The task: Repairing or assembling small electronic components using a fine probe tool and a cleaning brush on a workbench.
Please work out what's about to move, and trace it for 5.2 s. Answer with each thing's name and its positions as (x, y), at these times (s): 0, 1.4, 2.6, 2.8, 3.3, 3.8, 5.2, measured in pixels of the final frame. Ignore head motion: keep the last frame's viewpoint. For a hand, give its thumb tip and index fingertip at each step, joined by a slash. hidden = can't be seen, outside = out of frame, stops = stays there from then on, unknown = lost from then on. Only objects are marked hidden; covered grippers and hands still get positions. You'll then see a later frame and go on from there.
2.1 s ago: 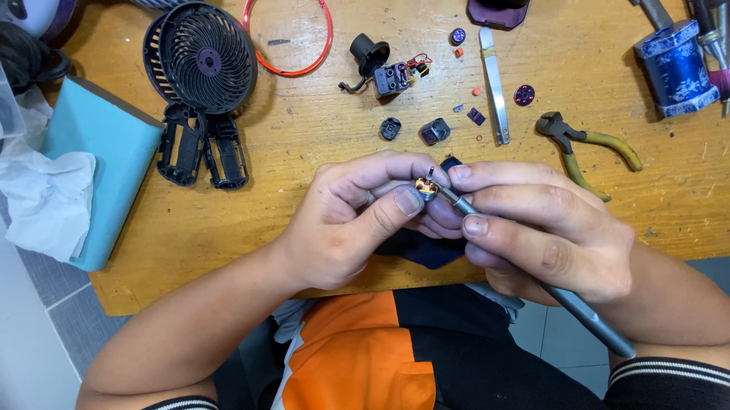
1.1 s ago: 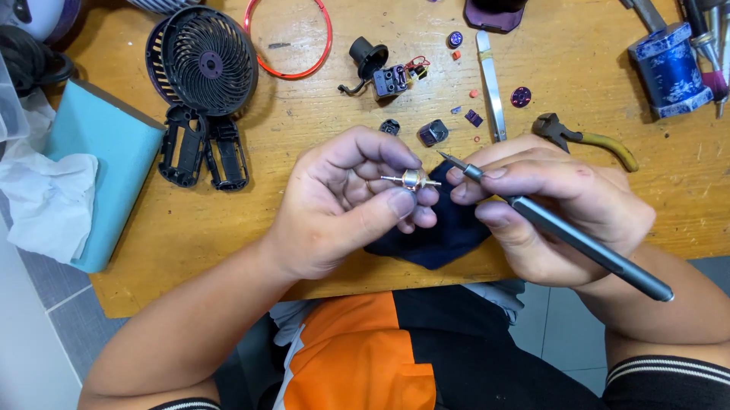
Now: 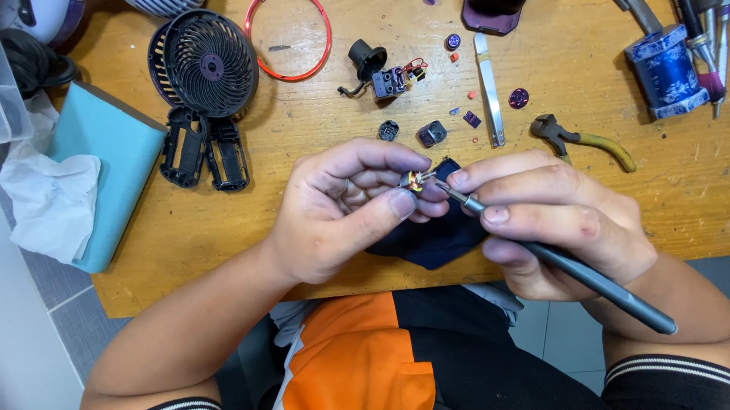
gray precision screwdriver: (557, 256) (573, 263) (549, 280) (551, 280) (552, 275) (556, 278) (516, 124)
small copper-wound motor rotor: (412, 181) (423, 177) (422, 199) (422, 197) (422, 196) (421, 190) (378, 160)
left hand: (405, 203)/(423, 167) (416, 199)/(424, 164) (426, 218)/(417, 188) (424, 217)/(418, 185) (424, 218)/(420, 184) (421, 215)/(421, 177) (374, 174)/(365, 163)
right hand: (494, 244)/(490, 218) (510, 239)/(494, 218) (491, 255)/(483, 243) (496, 259)/(489, 240) (491, 249)/(487, 236) (497, 255)/(489, 234) (472, 111)/(473, 97)

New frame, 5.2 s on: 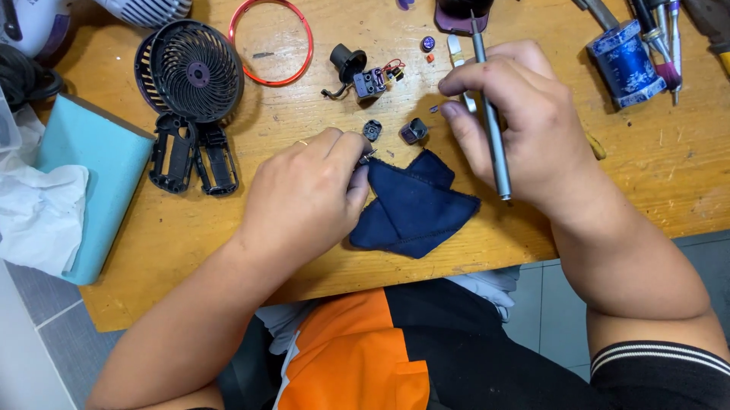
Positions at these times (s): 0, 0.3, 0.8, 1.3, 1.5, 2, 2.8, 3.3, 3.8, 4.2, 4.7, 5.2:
gray precision screwdriver: (492, 114) (481, 118) (447, 178) (494, 110) (451, 105) (461, 92) (462, 133) (479, 120) (426, 114) stops
small copper-wound motor rotor: (364, 157) (355, 146) (333, 135) (348, 138) (349, 130) (350, 121) stops
navy blue cloth: (413, 208) (405, 202) (394, 202) (408, 219) stops
black switch module with wired connector: (374, 81) (374, 81) (374, 81) (374, 81) (374, 81) (402, 96) (394, 141) (390, 127) (380, 123) stops
left hand: (361, 171)/(351, 160) (347, 164)/(345, 147) (331, 149)/(327, 132) (354, 145)/(347, 130) (357, 135)/(341, 116) (365, 137)/(359, 105) (384, 143)/(394, 125) (375, 137)/(385, 119) (356, 126)/(359, 107) (346, 119)/(349, 103) (348, 118)/(352, 107) (351, 121)/(357, 109)
right hand: (450, 105)/(450, 91) (441, 109)/(442, 95) (414, 197)/(438, 162) (439, 121)/(471, 100) (414, 128)/(438, 93) (425, 84)/(449, 86) (399, 143)/(437, 147) (441, 121)/(450, 107) (387, 148)/(410, 114) (390, 146)/(414, 113) stops

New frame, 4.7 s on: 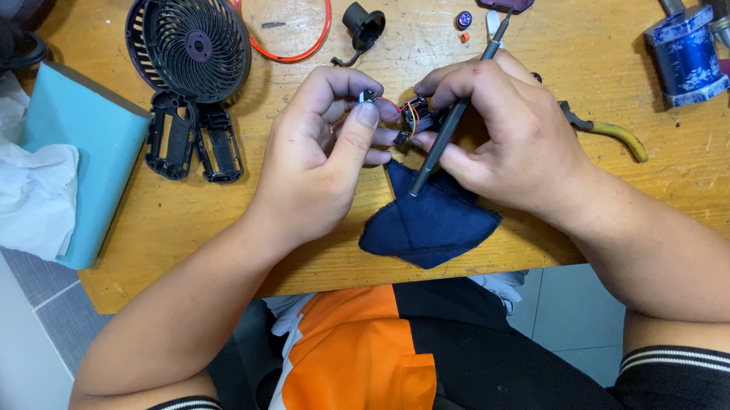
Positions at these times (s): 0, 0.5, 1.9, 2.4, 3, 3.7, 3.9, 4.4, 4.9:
gray precision screwdriver: (460, 108) (462, 109) (565, 168) (573, 171) (558, 192) (553, 192) (553, 189) (556, 189) (549, 187)
left hand: (371, 109)/(376, 95) (375, 113)/(382, 98) (404, 150)/(412, 122) (403, 148)/(412, 120) (409, 155)/(413, 128) (408, 155)/(399, 109) (406, 150)/(405, 132) (408, 151)/(407, 133) (408, 153)/(407, 138)
right hand: (415, 135)/(444, 102) (416, 138)/(443, 102) (458, 161)/(447, 133) (459, 161)/(454, 132) (456, 164)/(454, 145) (454, 164)/(453, 147) (454, 163)/(453, 147) (453, 165)/(452, 149) (450, 166)/(445, 150)

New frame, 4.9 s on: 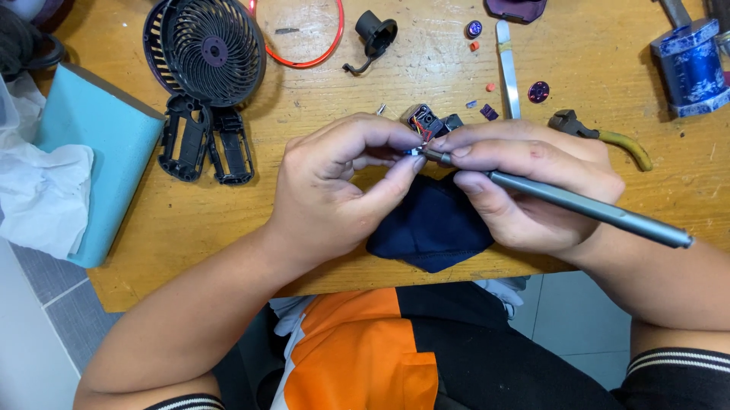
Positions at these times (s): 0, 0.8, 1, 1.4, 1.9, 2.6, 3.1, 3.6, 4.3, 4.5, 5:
gray precision screwdriver: (557, 196) (555, 206) (551, 210) (547, 210) (554, 200) (570, 200) (571, 194) (560, 196) (557, 203) (563, 202) (564, 206)

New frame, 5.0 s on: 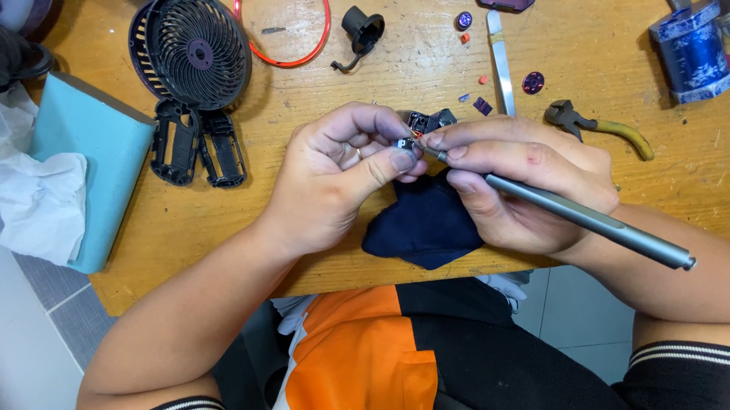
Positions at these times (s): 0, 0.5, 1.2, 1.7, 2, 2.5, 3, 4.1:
gray precision screwdriver: (554, 203) (551, 209) (555, 211) (555, 213) (553, 215) (550, 222) (547, 226) (559, 227)
left hand: (407, 159)/(403, 139) (409, 159)/(405, 137) (411, 161)/(405, 139) (412, 163)/(405, 140) (412, 164)/(408, 141) (414, 166)/(408, 142) (416, 165)/(410, 145) (418, 172)/(411, 147)
right hand: (453, 173)/(449, 156) (446, 168)/(444, 158) (454, 174)/(449, 159) (455, 177)/(451, 161) (452, 173)/(449, 163) (455, 181)/(454, 167) (448, 181)/(448, 165) (458, 181)/(455, 170)

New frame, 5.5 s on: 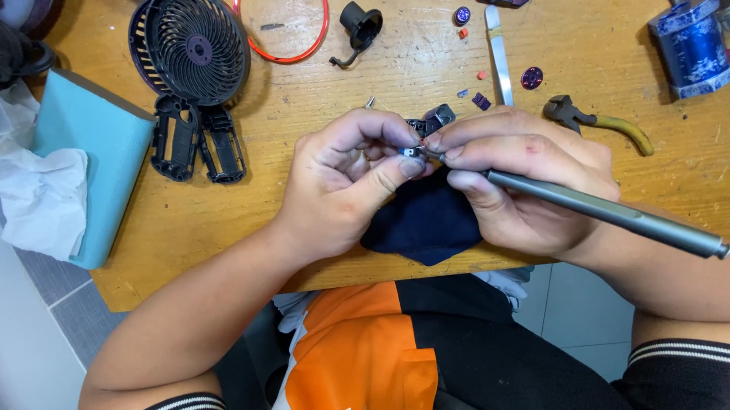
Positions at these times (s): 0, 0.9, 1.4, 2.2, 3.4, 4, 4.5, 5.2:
gray precision screwdriver: (570, 199) (480, 167) (484, 162) (478, 168) (507, 142) (527, 106) (522, 112) (517, 113)
left hand: (417, 167)/(414, 144) (413, 163)/(407, 141) (401, 154)/(418, 133) (415, 158)/(420, 152) (402, 153)/(420, 139) (402, 149)/(420, 135) (399, 146)/(415, 135) (398, 143)/(414, 133)
right hand: (455, 176)/(451, 157) (428, 166)/(430, 157) (425, 158)/(442, 153) (418, 167)/(437, 160) (443, 151)/(470, 126) (456, 121)/(477, 78) (454, 117)/(471, 81) (456, 111)/(464, 82)

